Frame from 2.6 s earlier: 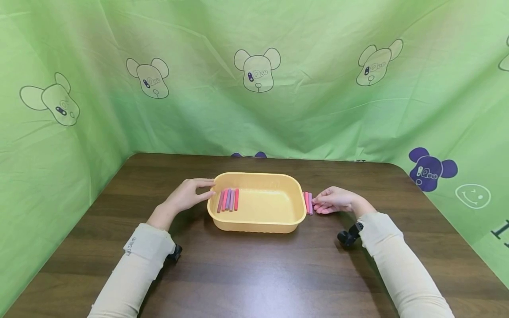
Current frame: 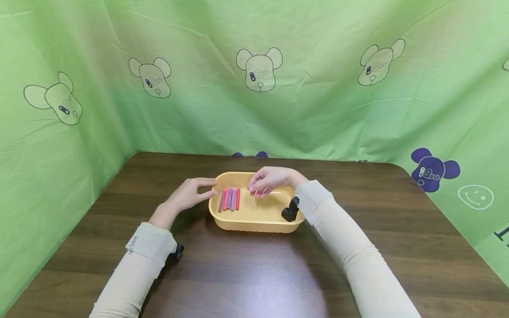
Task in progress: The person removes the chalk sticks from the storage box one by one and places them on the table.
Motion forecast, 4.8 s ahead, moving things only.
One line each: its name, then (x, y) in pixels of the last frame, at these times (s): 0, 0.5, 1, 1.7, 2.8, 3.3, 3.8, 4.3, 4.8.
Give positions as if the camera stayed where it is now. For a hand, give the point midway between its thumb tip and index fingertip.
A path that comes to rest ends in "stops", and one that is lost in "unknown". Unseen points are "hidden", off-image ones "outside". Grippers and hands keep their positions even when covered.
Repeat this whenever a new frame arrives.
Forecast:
red chalk stick: (238, 199) (238, 199) (238, 199) (238, 199) (239, 199) (242, 187) (252, 182) (259, 182) (269, 184)
right hand: (264, 190) (259, 198) (255, 201) (253, 200) (253, 199) (256, 188) (266, 183) (274, 183) (283, 185)

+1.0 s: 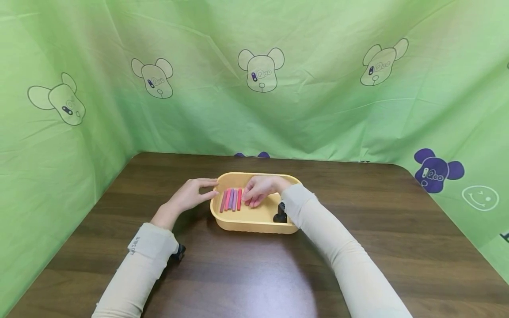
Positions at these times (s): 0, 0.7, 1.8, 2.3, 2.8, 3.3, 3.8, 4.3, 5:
red chalk stick: (239, 200) (239, 200) (241, 199) (244, 188) (253, 183) (261, 183) (270, 184) (280, 185) (292, 187)
right hand: (257, 201) (255, 200) (254, 200) (257, 189) (268, 184) (276, 184) (285, 185) (295, 187) (307, 189)

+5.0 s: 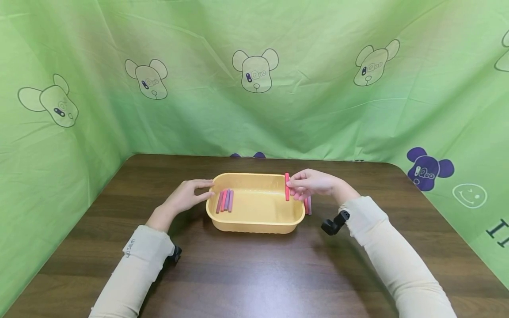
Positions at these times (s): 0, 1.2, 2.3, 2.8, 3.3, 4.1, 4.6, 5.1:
red chalk stick: (287, 187) (309, 189) (316, 200) (314, 202) stops
right hand: (302, 189) (322, 190) (330, 200) (327, 203) (328, 203) (322, 191) (302, 185) (283, 185)

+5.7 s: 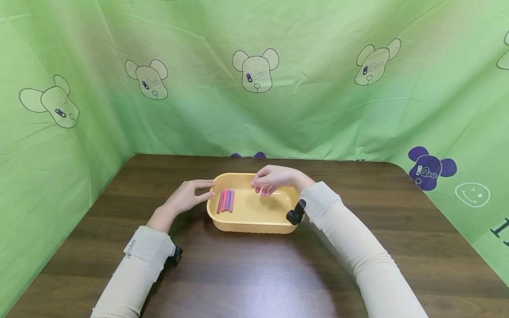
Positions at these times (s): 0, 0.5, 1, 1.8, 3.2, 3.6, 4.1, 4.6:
right hand: (267, 187) (258, 189) (252, 197) (248, 200) (246, 200) (246, 201) (248, 201) (252, 197)

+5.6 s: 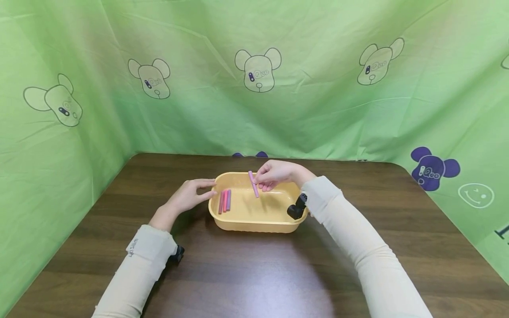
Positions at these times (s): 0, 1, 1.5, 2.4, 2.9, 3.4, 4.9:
light purple chalk stick: (254, 184) (271, 186) (279, 188) (291, 190) (303, 190) (315, 193) (319, 203)
right hand: (268, 184) (286, 186) (293, 189) (306, 191) (317, 192) (330, 195) (334, 203)

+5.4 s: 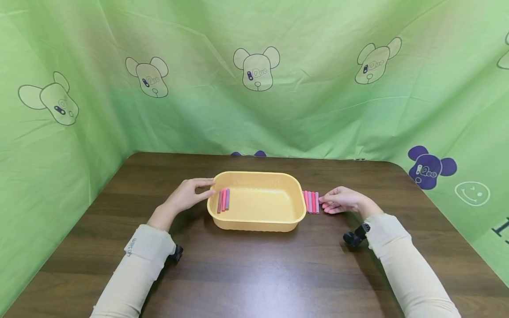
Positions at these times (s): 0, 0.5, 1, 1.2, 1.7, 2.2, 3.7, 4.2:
right hand: (333, 202) (325, 191) (305, 184) (294, 183) (275, 181) (264, 182) (246, 198) (243, 199)

